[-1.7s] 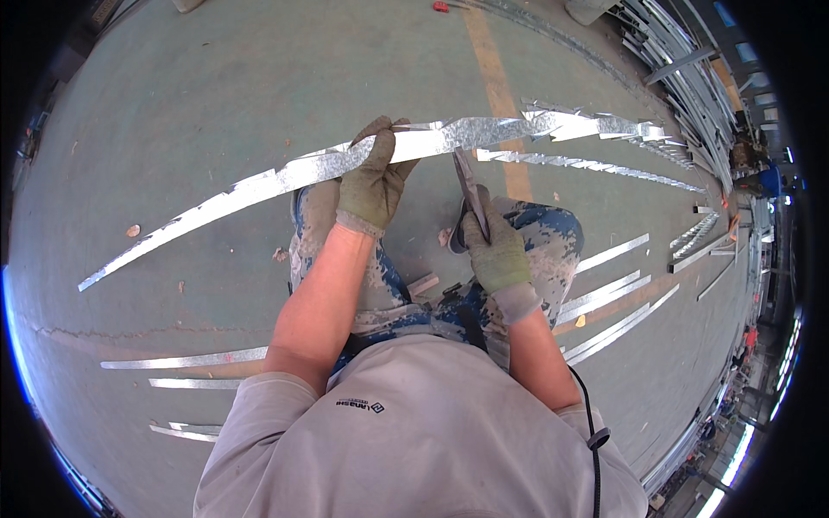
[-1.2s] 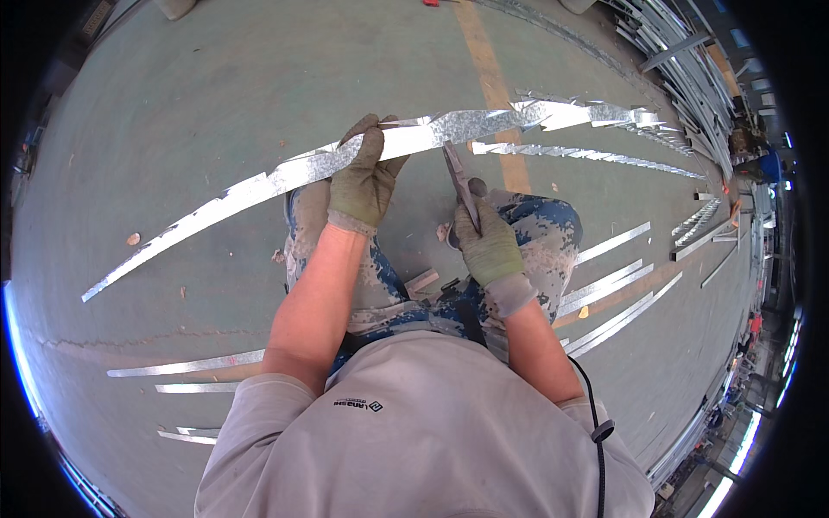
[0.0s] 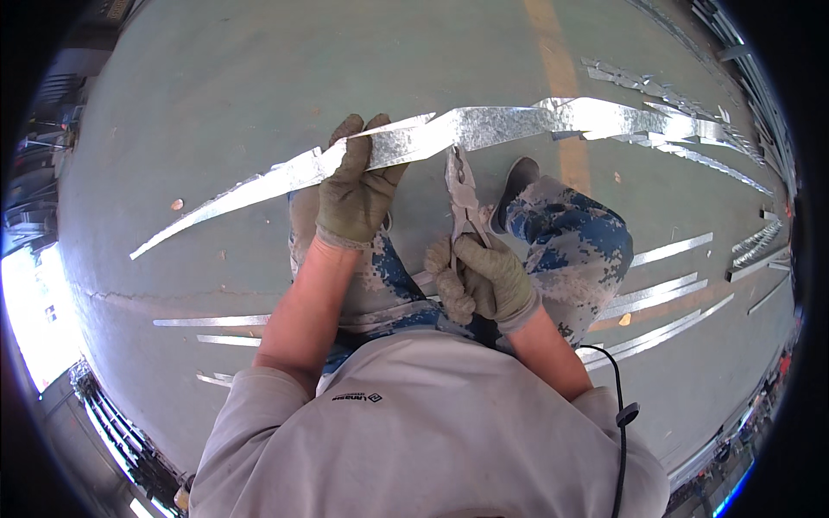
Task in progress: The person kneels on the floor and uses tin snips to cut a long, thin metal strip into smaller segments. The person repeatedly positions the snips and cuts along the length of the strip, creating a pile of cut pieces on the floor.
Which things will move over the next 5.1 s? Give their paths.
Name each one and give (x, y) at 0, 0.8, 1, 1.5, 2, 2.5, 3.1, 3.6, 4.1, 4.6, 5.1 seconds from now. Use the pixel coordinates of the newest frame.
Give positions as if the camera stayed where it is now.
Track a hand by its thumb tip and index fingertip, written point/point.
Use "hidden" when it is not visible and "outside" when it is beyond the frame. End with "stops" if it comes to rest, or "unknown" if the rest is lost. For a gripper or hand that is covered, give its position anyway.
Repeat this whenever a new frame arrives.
long spiked metal strip: (417, 141) (408, 129) (405, 131) (408, 132) (405, 138) (403, 142) (401, 131) (438, 118) (450, 135) stops
steel pliers: (464, 207) (468, 190) (473, 194) (475, 187) (459, 203) (447, 204) (450, 201) (553, 211) (532, 214) (482, 205) (481, 200)
left hand: (351, 143)/(354, 120) (373, 121)/(378, 104) (374, 121)/(381, 104) (377, 122)/(384, 104) (368, 130)/(376, 111) (358, 139)/(362, 116) (362, 126)/(373, 101) (330, 131)/(372, 104) (374, 130)/(406, 115) stops
right hand: (468, 235)/(434, 257) (456, 218)/(459, 216) (463, 224)/(469, 220) (460, 215)/(466, 210) (440, 230)/(445, 245) (451, 243)/(421, 257) (451, 247)/(416, 247) (559, 248)/(508, 236) (512, 241)/(492, 231) (466, 236)/(468, 230) (464, 227)/(469, 228)

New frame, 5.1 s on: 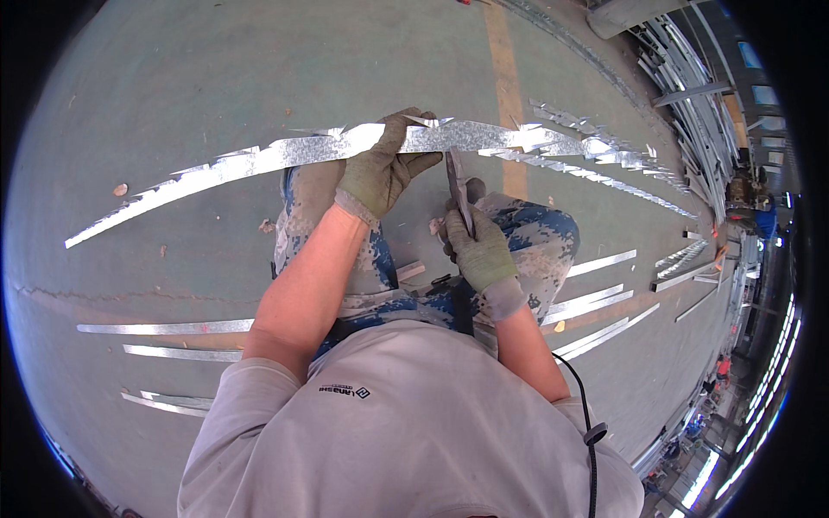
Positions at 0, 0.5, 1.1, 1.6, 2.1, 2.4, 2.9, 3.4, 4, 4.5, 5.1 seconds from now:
long spiked metal strip: (452, 135) (447, 134) (440, 135) (441, 133) (441, 131) (440, 135) (437, 139) (436, 134) (435, 135) (435, 132) (441, 126)
steel pliers: (460, 194) (458, 195) (450, 198) (449, 206) (436, 189) (439, 191) (440, 195) (436, 191) (433, 194) (433, 191) (440, 182)
left hand: (392, 117)/(418, 113) (386, 121)/(411, 115) (374, 122)/(398, 112) (386, 114)/(413, 110) (383, 113)/(415, 113) (384, 114)/(413, 111) (369, 117)/(403, 113) (365, 116)/(398, 108) (356, 114)/(399, 111) (353, 114)/(393, 107) (362, 110)/(399, 101)
right hand: (447, 214)/(444, 219) (444, 216)/(443, 234) (459, 228)/(426, 232) (444, 225)/(426, 223) (425, 214)/(422, 211) (421, 212)/(424, 218) (425, 216)/(428, 223) (423, 214)/(426, 215) (418, 213)/(415, 225) (428, 219)/(407, 225) (447, 209)/(406, 205)

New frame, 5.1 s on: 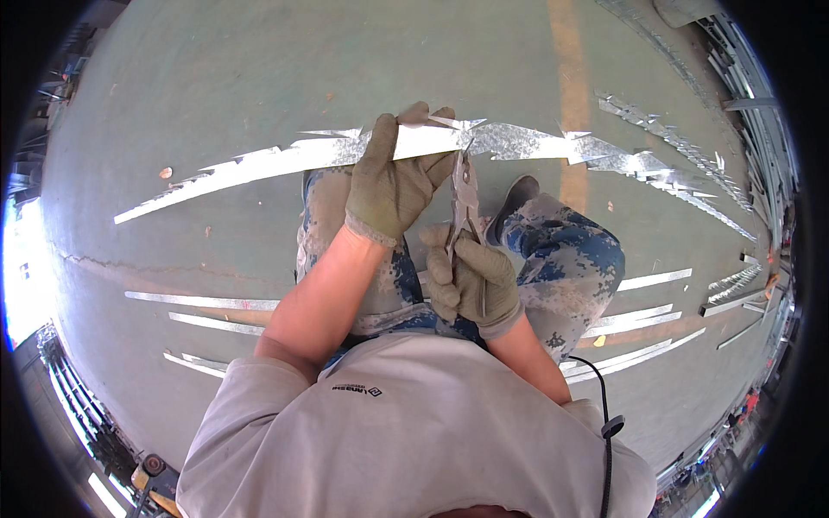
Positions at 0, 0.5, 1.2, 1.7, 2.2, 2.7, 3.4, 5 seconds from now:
long spiked metal strip: (471, 137) (479, 133) (488, 145) (470, 123) (464, 142) (463, 145) (463, 144) (465, 150)
steel pliers: (464, 207) (425, 226) (450, 139) (527, 113) (570, 150) (488, 221) (486, 208) (479, 224)
left hand: (378, 119)/(421, 107) (387, 113)/(433, 105) (400, 123)/(441, 114) (338, 123)/(386, 96) (367, 115)/(407, 115) (382, 115)/(415, 119) (381, 117)/(415, 117) (381, 125)/(413, 124)
right hand: (468, 241)/(425, 230) (413, 269)/(403, 256) (429, 158)/(417, 149) (502, 129)/(477, 117) (559, 158)/(533, 144) (481, 234)/(470, 223) (474, 226)/(472, 218) (469, 244)/(451, 234)

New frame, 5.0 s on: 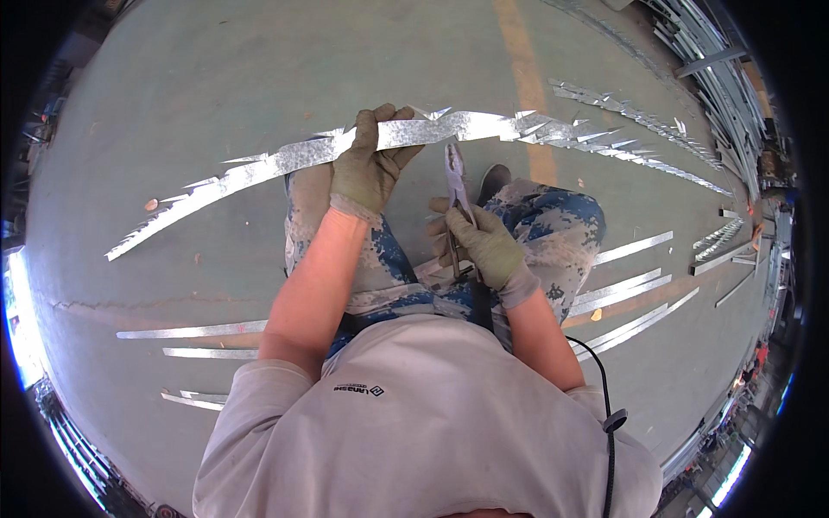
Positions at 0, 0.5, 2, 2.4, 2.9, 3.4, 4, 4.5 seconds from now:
steel pliers: (457, 193) (444, 192) (445, 188) (449, 183) (448, 180) (443, 184) (453, 196) (467, 190)
left hand: (359, 115)/(387, 112) (366, 114)/(395, 112) (360, 118)/(391, 117) (362, 115)/(393, 113) (370, 111)/(397, 110) (364, 110)/(393, 108) (372, 108)/(399, 106) (378, 104)/(405, 102)
right hand: (451, 210)/(433, 209) (433, 207)/(429, 206) (445, 208)/(421, 216) (462, 206)/(421, 210) (461, 191)/(418, 201) (450, 196)/(410, 204) (441, 220)/(439, 221) (456, 205)/(450, 217)

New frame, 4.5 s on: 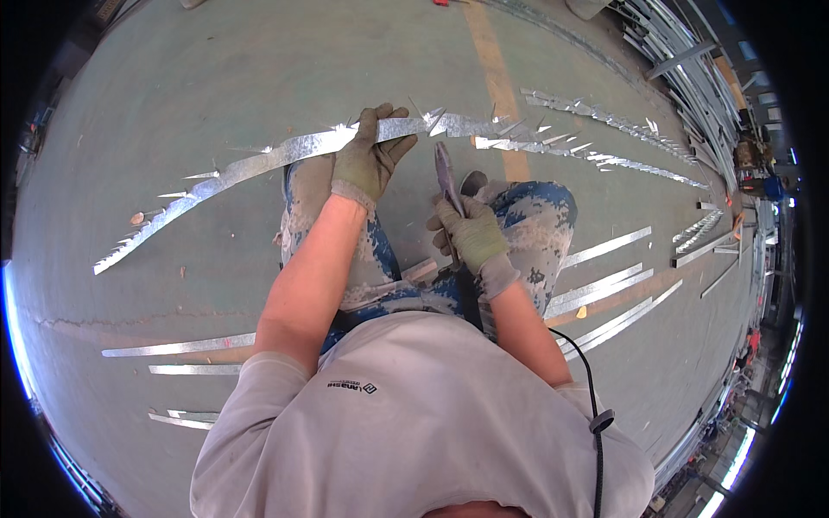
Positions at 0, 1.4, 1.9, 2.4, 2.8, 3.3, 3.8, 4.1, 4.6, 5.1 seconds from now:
long spiked metal strip: (427, 124) (359, 132) (396, 118) (387, 129) (408, 136) (411, 138) (411, 139) (410, 139) stops
steel pliers: (448, 186) (440, 126) (508, 109) (509, 112) (494, 151) (447, 197) (443, 190) stops
left hand: (365, 110)/(389, 109) (399, 111)/(405, 98) (364, 111)/(379, 90) (337, 114)/(368, 110) (352, 120)/(373, 118) (360, 123)/(374, 117) (362, 125)/(374, 118) (361, 124)/(373, 120) (360, 130)/(369, 122) (349, 133)/(361, 126)
right hand: (439, 200)/(433, 213) (429, 136)/(414, 119) (501, 107)/(485, 92) (503, 120)/(481, 111) (488, 156)/(469, 150) (441, 210)/(431, 206) (437, 204)/(433, 210) (433, 205)/(429, 202) (429, 200)/(422, 218) (446, 201)/(422, 216)

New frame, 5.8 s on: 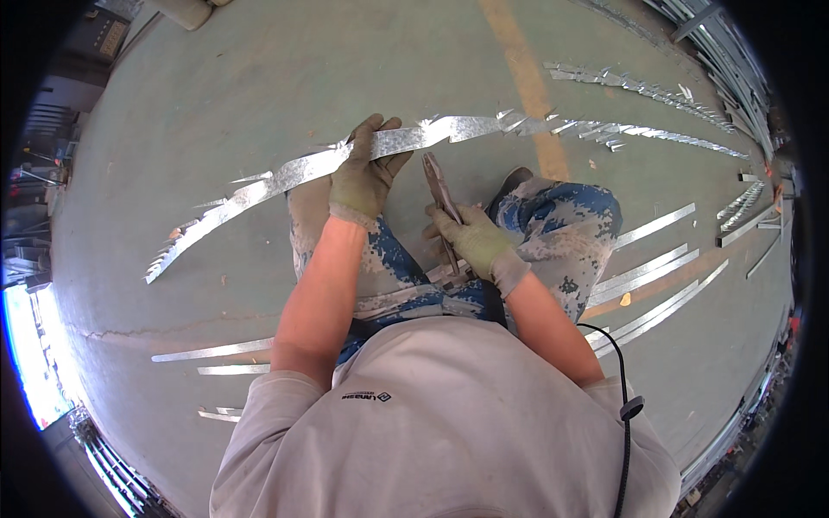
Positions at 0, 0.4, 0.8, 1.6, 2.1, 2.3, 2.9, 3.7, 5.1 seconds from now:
long spiked metal strip: (416, 136) (413, 137) (411, 139) (411, 140) (418, 135) (410, 136) (408, 139) (463, 121) (464, 130)
steel pliers: (442, 198) (439, 191) (436, 192) (433, 190) (432, 190) (432, 189) (428, 191) (485, 179) (492, 180)
left hand: (362, 129)/(378, 120) (365, 129)/(382, 119) (362, 129)/(380, 121) (353, 138)/(371, 128) (363, 134)/(376, 123) (354, 138)/(367, 124) (351, 141)/(365, 127) (401, 119)/(408, 102) (370, 130)/(388, 118)
right hand: (434, 214)/(429, 214) (430, 201)/(430, 211) (427, 203)/(422, 217) (443, 204)/(408, 214) (438, 193)/(409, 216) (440, 190)/(413, 216) (433, 199)/(402, 223) (490, 190)/(456, 206) (488, 189)/(464, 196)

